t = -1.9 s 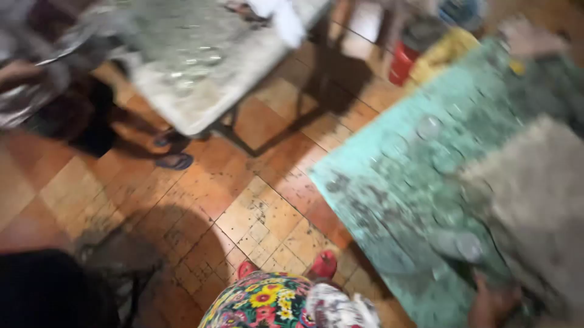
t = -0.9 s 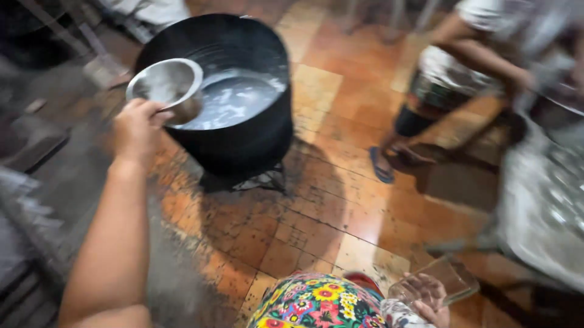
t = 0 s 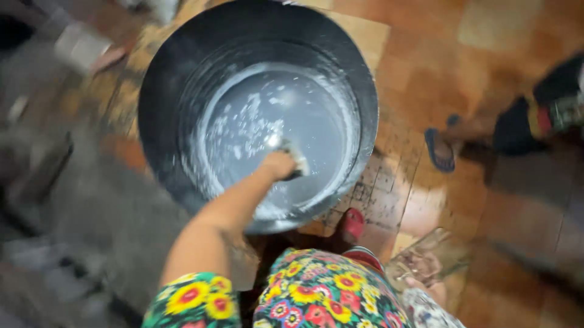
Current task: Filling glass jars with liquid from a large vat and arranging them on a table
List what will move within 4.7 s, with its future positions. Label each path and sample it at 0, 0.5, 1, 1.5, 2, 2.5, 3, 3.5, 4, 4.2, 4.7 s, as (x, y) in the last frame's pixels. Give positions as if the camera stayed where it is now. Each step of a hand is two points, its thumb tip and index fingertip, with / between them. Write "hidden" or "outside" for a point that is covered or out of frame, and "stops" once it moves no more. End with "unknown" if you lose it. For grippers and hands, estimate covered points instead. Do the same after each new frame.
small metal bowl: (288, 159) (290, 154) (250, 166) (272, 157) (288, 165) (269, 134) (161, 127) (101, 144) (92, 160) (89, 166) (82, 170)
tall clear glass jar: (427, 261) (369, 301) (362, 316) outside outside (347, 248) (296, 173) (252, 161) (231, 164) (230, 166) (229, 169)
left hand: (293, 168)/(289, 170) (298, 169)/(295, 171) (243, 166)/(245, 166) (275, 171)/(274, 170) (272, 173)/(272, 173) (243, 151)/(246, 152) (133, 156)/(127, 162) (75, 177)/(66, 188) (62, 193)/(47, 206) (57, 199)/(41, 212) (41, 200)/(31, 216)
right hand: (411, 281)/(424, 253) (339, 311)/(366, 288) (329, 323)/(360, 298) outside/(352, 317) outside/(348, 323) (312, 263)/(336, 240) (276, 201)/(302, 167) (234, 198)/(258, 156) (213, 198)/(237, 154) (216, 201)/(241, 156) (217, 204)/(240, 160)

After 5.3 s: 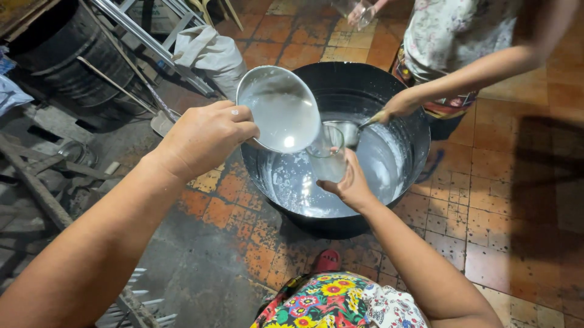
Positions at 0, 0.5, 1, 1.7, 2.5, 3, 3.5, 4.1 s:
small metal bowl: (278, 109) (279, 111) (279, 114) (282, 116) (308, 112) (307, 112) (240, 150) (314, 188)
tall clear glass jar: (326, 154) (325, 156) (323, 158) (320, 160) (323, 164) (332, 167) (408, 196) (499, 268)
left hand: (245, 130)/(240, 138) (242, 119)/(244, 138) (240, 122)/(240, 140) (249, 129)/(244, 146) (287, 146)/(284, 159) (275, 139)/(277, 157) (216, 175)/(220, 173) (312, 198)/(309, 198)
right hand: (315, 184)/(333, 149) (314, 185)/(331, 151) (311, 189)/(327, 154) (309, 191)/(326, 155) (310, 191)/(327, 156) (322, 195)/(339, 158) (382, 221)/(407, 193) (447, 268)/(475, 257)

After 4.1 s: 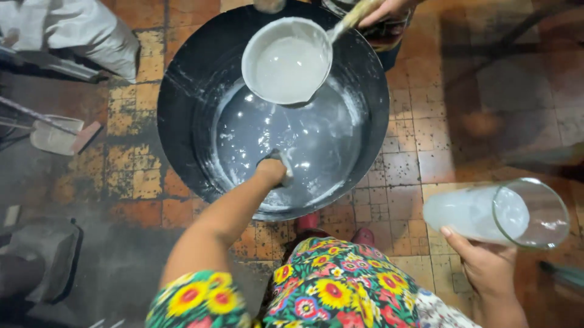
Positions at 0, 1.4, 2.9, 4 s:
small metal bowl: (276, 166) (255, 151) (247, 153) (236, 149)
tall clear glass jar: (495, 214) (362, 162) (301, 158) (298, 161)
left hand: (279, 178)/(275, 178) (228, 194)/(224, 204) (199, 219)/(204, 249) (186, 218)/(190, 246)
right hand: (446, 227)/(469, 208) (343, 201)/(357, 159) (300, 194)/(301, 142) (295, 196)/(300, 141)

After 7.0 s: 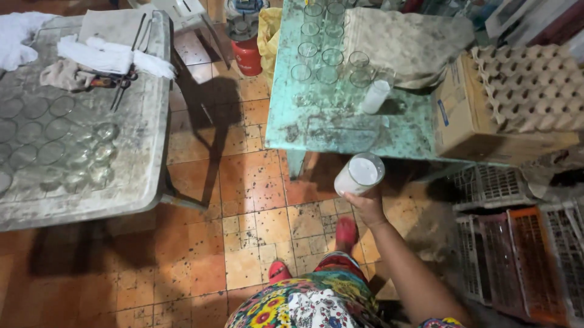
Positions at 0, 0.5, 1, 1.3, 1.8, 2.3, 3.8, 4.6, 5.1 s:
small metal bowl: hidden hidden hidden (217, 217) (230, 195) (235, 192) (239, 198) (243, 200) (244, 201)
tall clear glass jar: (360, 175) (377, 139) (366, 134) (359, 133) (359, 130) (365, 114) stops
right hand: (341, 194)/(359, 169) (363, 154)/(374, 138) (356, 148)/(364, 135) (351, 143)/(358, 128) (350, 141)/(359, 127) (377, 129)/(386, 107) (363, 126)/(369, 114) (366, 128)/(370, 122) (374, 124)/(377, 109)

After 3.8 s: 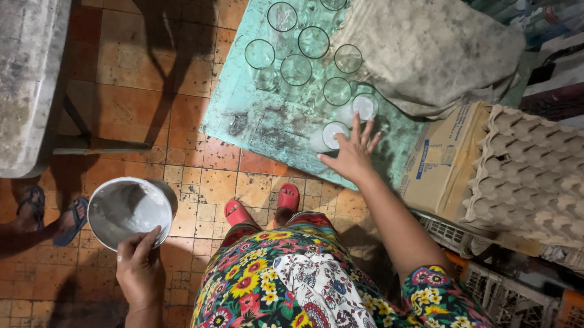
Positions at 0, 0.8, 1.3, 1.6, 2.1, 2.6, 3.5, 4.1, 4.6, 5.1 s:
small metal bowl: (130, 213) (136, 217) (137, 217) (138, 219) (134, 225) (134, 227) (134, 225) (152, 210) (228, 181) (211, 173)
left hand: (154, 245)/(156, 229) (158, 249)/(160, 233) (160, 248)/(161, 233) (160, 251)/(161, 235) (158, 255)/(158, 238) (158, 257)/(158, 240) (158, 257)/(157, 239) (168, 244)/(171, 228) (221, 211)/(226, 213) (209, 208)/(206, 209)
right hand: (319, 157)/(335, 138) (319, 163)/(330, 152) (331, 161)/(342, 142) (348, 143)/(358, 124) (348, 126)/(368, 101) (347, 134)/(358, 116) (345, 134)/(353, 112) (361, 129)/(366, 107) (240, 229)/(237, 186) (216, 213)/(216, 178)

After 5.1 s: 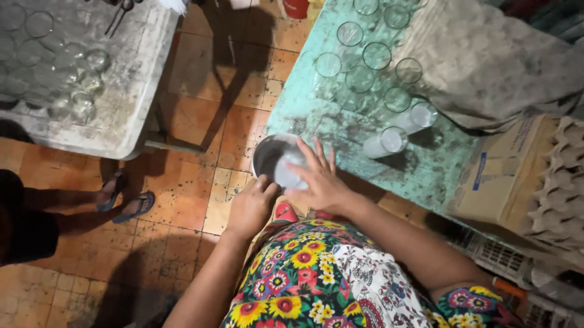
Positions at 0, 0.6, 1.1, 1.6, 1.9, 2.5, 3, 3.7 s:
small metal bowl: (283, 163) (270, 167) (243, 167) (243, 164) (240, 163) (241, 160) (242, 174) (251, 189)
tall clear glass jar: (386, 142) (386, 142) (386, 142) (389, 142) (401, 147) (470, 136) (464, 108) (438, 94)
left hand: (278, 195)/(275, 195) (263, 201)/(260, 198) (244, 197)/(241, 193) (248, 194)/(242, 190) (246, 192)/(240, 189) (248, 190)/(241, 186) (251, 203)/(244, 196) (265, 216)/(256, 212)
right hand: (287, 197)/(287, 168) (251, 170)/(252, 164) (379, 160)/(431, 152) (374, 147)/(417, 124) (389, 154)/(431, 130) (459, 150)/(509, 111) (457, 124)/(481, 78) (437, 110)/(441, 70)

